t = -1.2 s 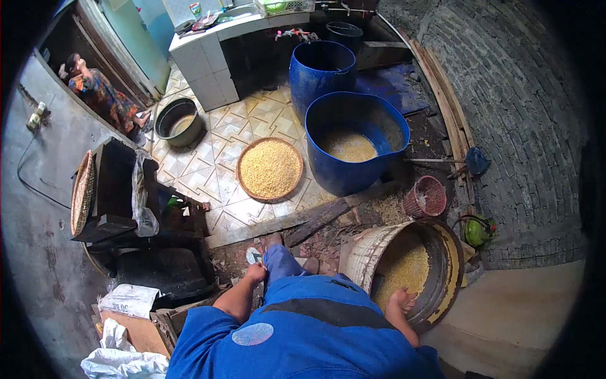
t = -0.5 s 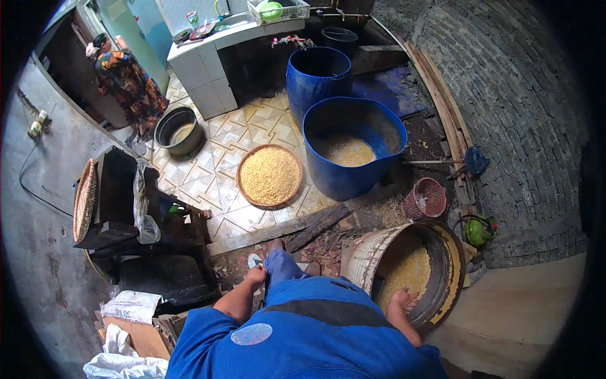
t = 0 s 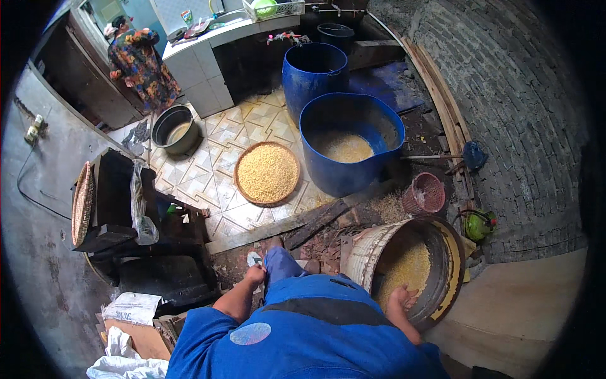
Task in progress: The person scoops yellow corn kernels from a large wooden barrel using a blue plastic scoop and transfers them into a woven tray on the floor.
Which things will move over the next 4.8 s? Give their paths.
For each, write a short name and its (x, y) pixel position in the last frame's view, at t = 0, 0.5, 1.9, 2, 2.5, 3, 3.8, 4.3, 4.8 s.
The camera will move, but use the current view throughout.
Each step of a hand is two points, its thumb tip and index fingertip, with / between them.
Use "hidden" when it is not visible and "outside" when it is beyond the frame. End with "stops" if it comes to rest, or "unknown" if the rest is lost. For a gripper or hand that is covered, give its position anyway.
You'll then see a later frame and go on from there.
left hand: (264, 269)/(263, 271) (263, 267)/(262, 270) (256, 269)/(254, 269) (252, 266)/(250, 266) (236, 256)/(235, 260) (227, 247)/(229, 251) (217, 250)/(218, 252) (214, 255)/(215, 258) (207, 234)/(207, 234)
right hand: (407, 285)/(419, 291) (406, 284)/(419, 290) (401, 270)/(418, 274) (399, 264)/(416, 268) (377, 235)/(398, 234) (364, 239)/(385, 236) (344, 224)/(363, 220) (336, 223)/(354, 222) (329, 204)/(342, 207)

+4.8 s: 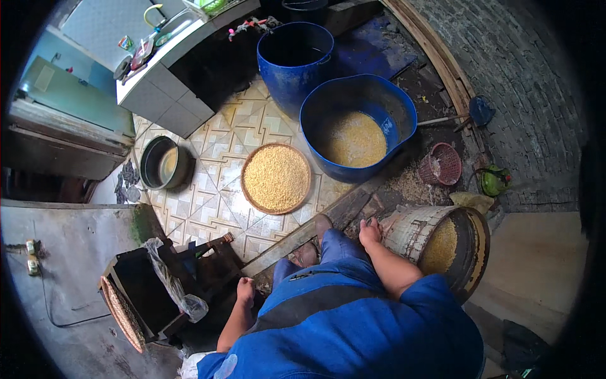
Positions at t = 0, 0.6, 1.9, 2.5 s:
left hand: (252, 281)/(252, 281) (253, 269)/(252, 270) (243, 267)/(243, 269) (206, 233)/(207, 234)
right hand: (362, 221)/(374, 218) (370, 215)/(377, 216) (354, 184)/(357, 188) (276, 158)/(279, 163)

